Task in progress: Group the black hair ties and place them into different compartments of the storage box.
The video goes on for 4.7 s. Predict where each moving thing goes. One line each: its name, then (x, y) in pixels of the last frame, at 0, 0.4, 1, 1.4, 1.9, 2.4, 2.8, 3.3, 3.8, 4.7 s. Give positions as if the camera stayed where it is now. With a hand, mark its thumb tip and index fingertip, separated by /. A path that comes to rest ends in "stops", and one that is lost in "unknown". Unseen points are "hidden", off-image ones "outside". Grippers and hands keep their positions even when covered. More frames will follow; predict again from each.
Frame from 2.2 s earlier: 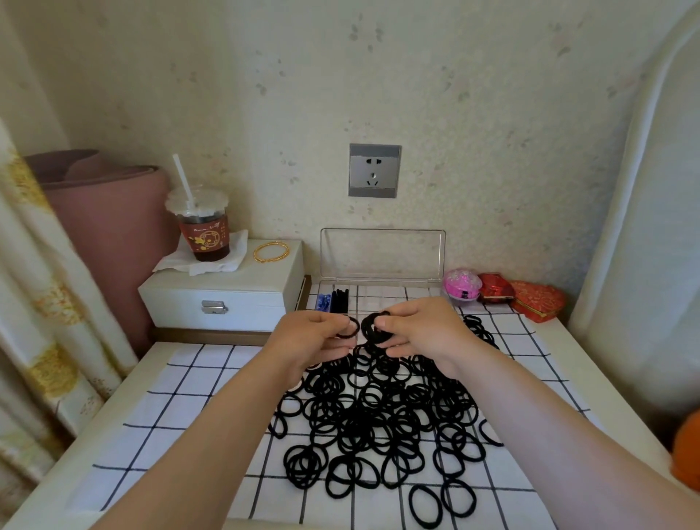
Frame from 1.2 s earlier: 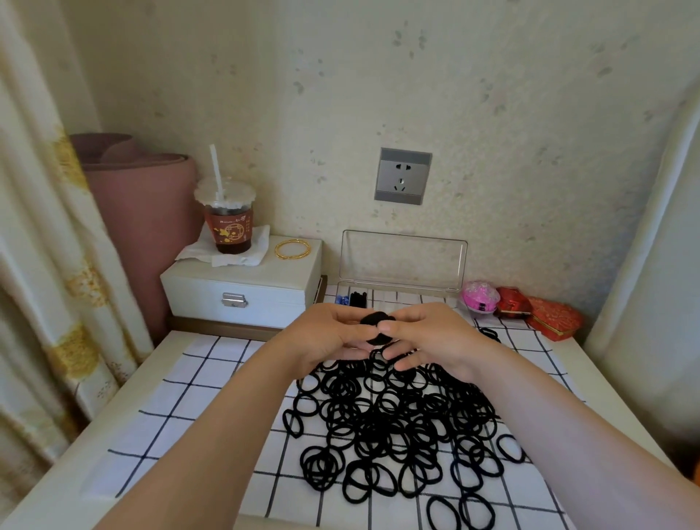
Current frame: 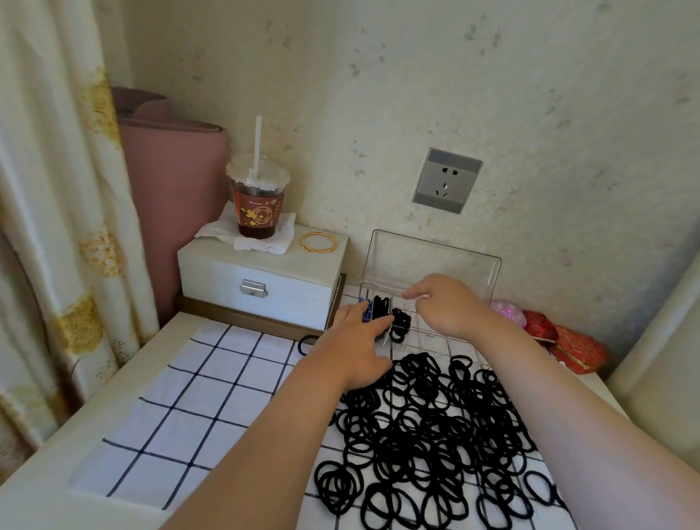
bunch of black hair ties: hidden hidden hidden hidden hidden (372, 404) (385, 377) (395, 363) (386, 349) (384, 351)
left hand: (390, 356)/(393, 306) (386, 349)/(391, 306) (372, 413)/(382, 407) (356, 476)/(353, 464) (350, 432)/(355, 416) (352, 419)/(347, 415) (366, 372)/(371, 369) (387, 350)/(401, 354) (366, 342)/(371, 331) (380, 339)/(389, 327)
right hand: (422, 303)/(402, 298) (405, 323)/(411, 348) (398, 410)/(383, 410) (391, 442)/(385, 450) (400, 400)/(400, 402) (390, 413)/(381, 408) (408, 383)/(400, 376) (399, 366)/(394, 368) (399, 354)/(395, 336) (382, 353)/(380, 354)

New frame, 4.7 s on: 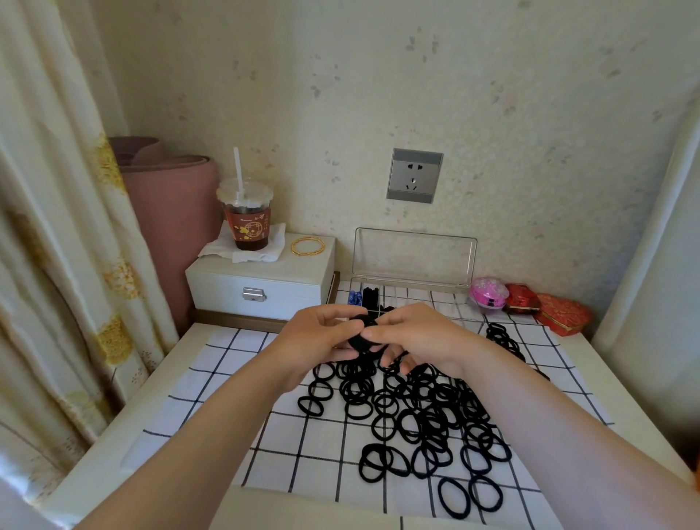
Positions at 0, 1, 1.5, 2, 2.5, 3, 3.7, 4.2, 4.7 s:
bunch of black hair ties: (365, 333) (324, 333) (370, 332) (370, 337) (373, 335) (393, 310) (385, 289) (383, 300) (376, 304)
left hand: (360, 323)/(368, 312) (323, 320)/(331, 313) (365, 322)/(369, 318) (363, 334)/(370, 319) (367, 325)/(364, 315) (368, 298)/(378, 296) (371, 297)/(369, 271) (379, 301)/(381, 280) (380, 308)/(382, 283)
right hand: (363, 334)/(363, 336) (358, 348)/(359, 349) (371, 321)/(368, 323) (367, 332)/(366, 329) (370, 322)/(367, 326) (390, 304)/(393, 303) (385, 287)/(393, 297) (388, 298)/(386, 285) (386, 306)/(399, 324)

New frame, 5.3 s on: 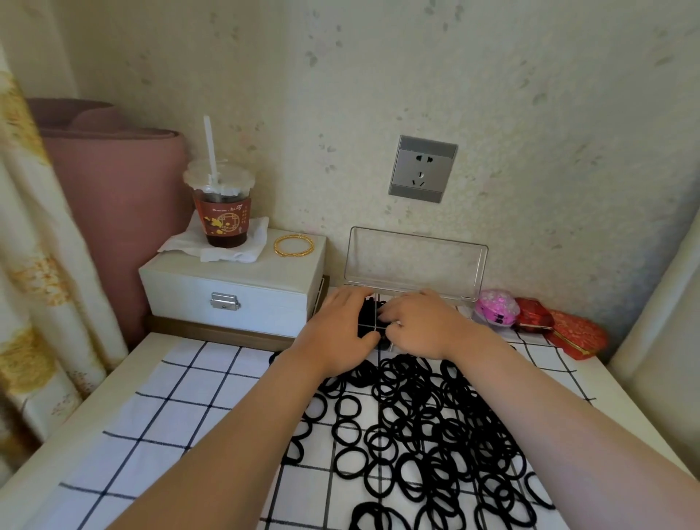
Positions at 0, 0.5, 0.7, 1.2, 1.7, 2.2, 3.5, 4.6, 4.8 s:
bunch of black hair ties: hidden hidden hidden hidden (401, 395) (404, 394) (418, 410) (410, 367) (406, 361)
left hand: (378, 328)/(374, 285) (320, 353)/(331, 335) (333, 406)/(327, 346) (375, 402)/(397, 368) (371, 374)/(388, 363) (387, 369)/(392, 363) (389, 379)/(381, 372) (408, 358)/(421, 349) (402, 351)/(418, 343)
right hand: (393, 326)/(395, 342) (363, 348)/(340, 344) (357, 398)/(322, 363) (425, 382)/(390, 381) (405, 391)/(404, 388) (401, 392)/(399, 391) (421, 407)/(404, 408) (413, 364)/(396, 339) (409, 353)/(404, 338)

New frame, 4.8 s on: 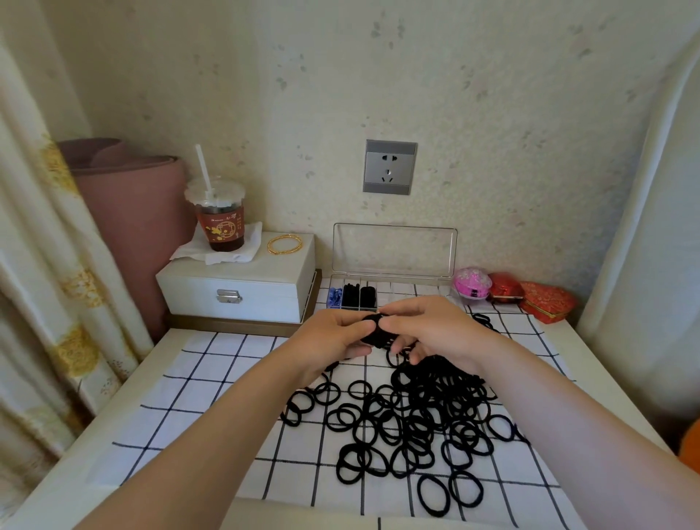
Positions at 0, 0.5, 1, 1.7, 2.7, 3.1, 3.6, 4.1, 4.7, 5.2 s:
bunch of black hair ties: (380, 331) (376, 331) (393, 286) (379, 301) (381, 307) (387, 304) stops
bunch of black hair ties: hidden hidden hidden hidden hidden hidden (427, 357) (439, 344) (432, 336) (432, 316)
left hand: (374, 323)/(387, 315) (375, 314)/(378, 315) (351, 285)/(362, 284) (375, 307)/(380, 279) (378, 314)/(380, 292) (403, 365)/(404, 355) (393, 358)/(394, 356) (381, 345)/(388, 340) (427, 336)/(442, 339) (398, 330)/(404, 322)
right hand: (379, 323)/(378, 312) (377, 325)/(372, 328) (387, 282)/(395, 281) (388, 300)/(391, 305) (403, 298)/(384, 302) (440, 347)/(432, 352) (425, 361)/(429, 363) (433, 342)/(429, 339) (429, 330)/(421, 337) (427, 311)/(421, 313)

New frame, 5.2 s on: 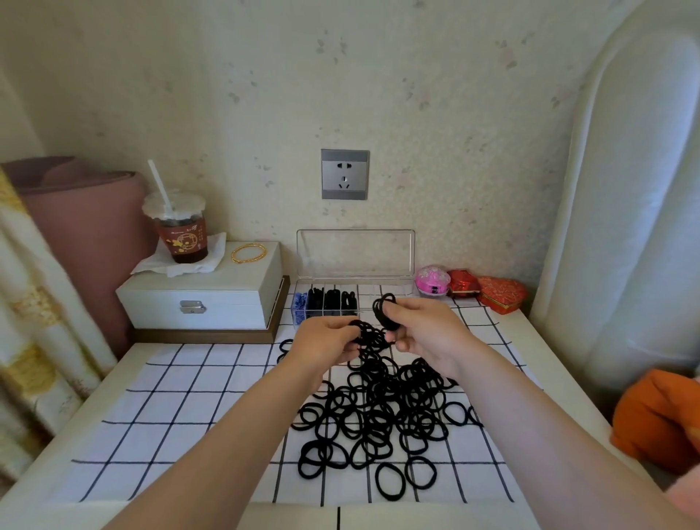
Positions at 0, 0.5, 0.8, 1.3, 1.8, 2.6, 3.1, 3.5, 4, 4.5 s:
bunch of black hair ties: (386, 313) (376, 331) (375, 338) (374, 344) (359, 333) (378, 331) (368, 326) (374, 289) (361, 295) (361, 305)
left hand: (357, 328)/(363, 321) (376, 327)/(387, 324) (375, 339)/(384, 329) (374, 341)/(371, 332) (359, 324)/(362, 316) (374, 330)/(384, 318) (369, 315)/(368, 317) (339, 288)/(348, 280) (349, 307)/(351, 279) (359, 315)/(358, 286)
right hand: (380, 308)/(376, 311) (366, 325)/(371, 324) (387, 329)/(379, 338) (402, 379)/(395, 366) (386, 321)/(385, 321) (368, 318)/(365, 329) (369, 327)/(365, 323) (374, 286)/(375, 284) (364, 296)/(368, 304) (374, 292)/(363, 286)

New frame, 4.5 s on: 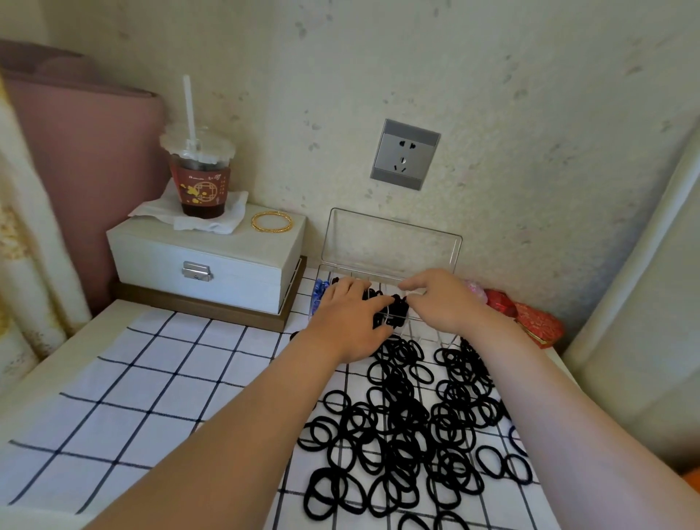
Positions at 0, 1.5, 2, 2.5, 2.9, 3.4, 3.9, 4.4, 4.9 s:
bunch of black hair ties: (397, 310) (409, 321) stops
bunch of black hair ties: hidden (397, 405) (414, 359) (405, 340) (400, 339) (412, 349) (411, 341) (407, 359) (368, 344)
left hand: (392, 321)/(393, 287) (380, 409)/(388, 381) (363, 362)/(387, 346) (403, 349)/(403, 351) (389, 342)/(389, 338) (409, 352)/(416, 342) (368, 325)/(370, 325) (413, 356)/(413, 355) (371, 337)/(378, 339)
right hand: (412, 298)/(398, 287) (404, 411)/(380, 394) (417, 363)/(410, 348) (406, 336)/(402, 329) (422, 316)/(413, 321) (415, 347)/(408, 342) (421, 337)/(416, 331) (401, 349)/(403, 352) (413, 362)/(401, 353)

